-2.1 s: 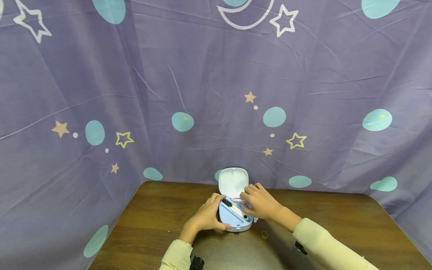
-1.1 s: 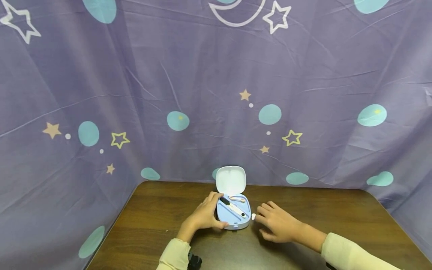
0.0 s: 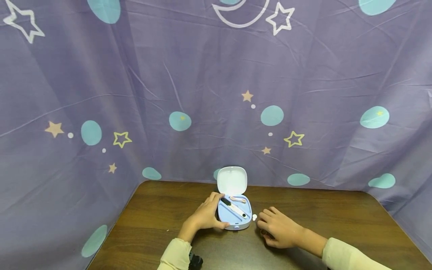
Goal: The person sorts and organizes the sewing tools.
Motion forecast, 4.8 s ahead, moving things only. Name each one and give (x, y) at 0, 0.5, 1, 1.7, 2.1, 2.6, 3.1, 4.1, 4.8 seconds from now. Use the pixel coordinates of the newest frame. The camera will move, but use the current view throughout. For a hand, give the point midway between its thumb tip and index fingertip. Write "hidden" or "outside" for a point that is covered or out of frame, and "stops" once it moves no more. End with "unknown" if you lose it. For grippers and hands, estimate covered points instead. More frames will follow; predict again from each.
small gold thimble ring: hidden hidden hidden (258, 210) (254, 204) (248, 205) (246, 205) stops
right hand: (259, 233) (260, 233) (258, 230) (255, 211) (251, 205) (244, 205) stops

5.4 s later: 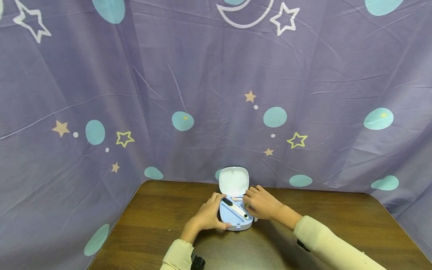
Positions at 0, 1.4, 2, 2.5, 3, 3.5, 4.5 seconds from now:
small white needle threader: (256, 219) (256, 218) (262, 223) stops
right hand: (242, 205) (253, 220) (260, 224) stops

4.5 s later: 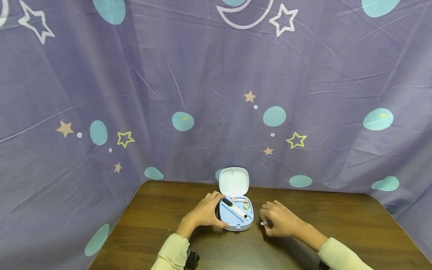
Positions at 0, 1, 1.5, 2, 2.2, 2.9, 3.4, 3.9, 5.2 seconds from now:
small white needle threader: (264, 224) (253, 214) (243, 213) (237, 215) (236, 215) (233, 215) (231, 215) (232, 215) hidden
right hand: (263, 225) (250, 215) (241, 214) (235, 216) (233, 217) (231, 217) (227, 215) stops

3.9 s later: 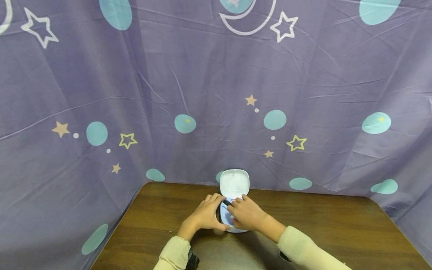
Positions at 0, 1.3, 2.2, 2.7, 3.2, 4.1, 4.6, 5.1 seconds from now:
left hand: (223, 213) (223, 212) (223, 213) (215, 177) (209, 180) (216, 183) (218, 184) (220, 183)
right hand: (228, 216) (226, 215) (226, 218) (235, 174) (248, 174) (245, 181) stops

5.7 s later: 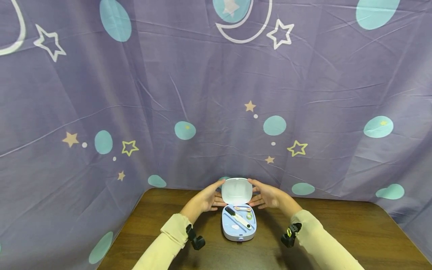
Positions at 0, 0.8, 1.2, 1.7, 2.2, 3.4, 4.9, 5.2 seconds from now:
light blue sewing kit case with white lid: (238, 212) (239, 214) (239, 215) (239, 216) (240, 219) (240, 224) stops
left hand: (221, 189) (222, 191) (222, 193) (223, 197) (225, 200) (226, 217) (228, 222) (228, 222)
right hand: (244, 187) (245, 187) (245, 189) (244, 192) (243, 197) (244, 218) (242, 222) (242, 221)

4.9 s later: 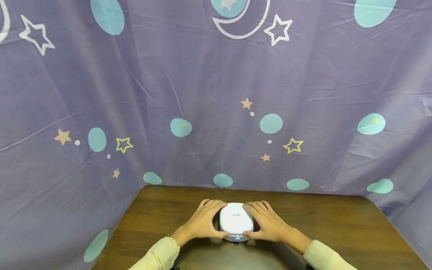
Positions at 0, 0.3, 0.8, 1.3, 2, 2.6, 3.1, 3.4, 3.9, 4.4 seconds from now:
light blue sewing kit case with white lid: (236, 221) (236, 221) (237, 221) (237, 221) (238, 218) (239, 213) stops
left hand: (224, 219) (224, 219) (224, 219) (224, 219) (225, 216) (227, 212) stops
right hand: (238, 219) (238, 219) (238, 220) (237, 220) (238, 218) (241, 212) stops

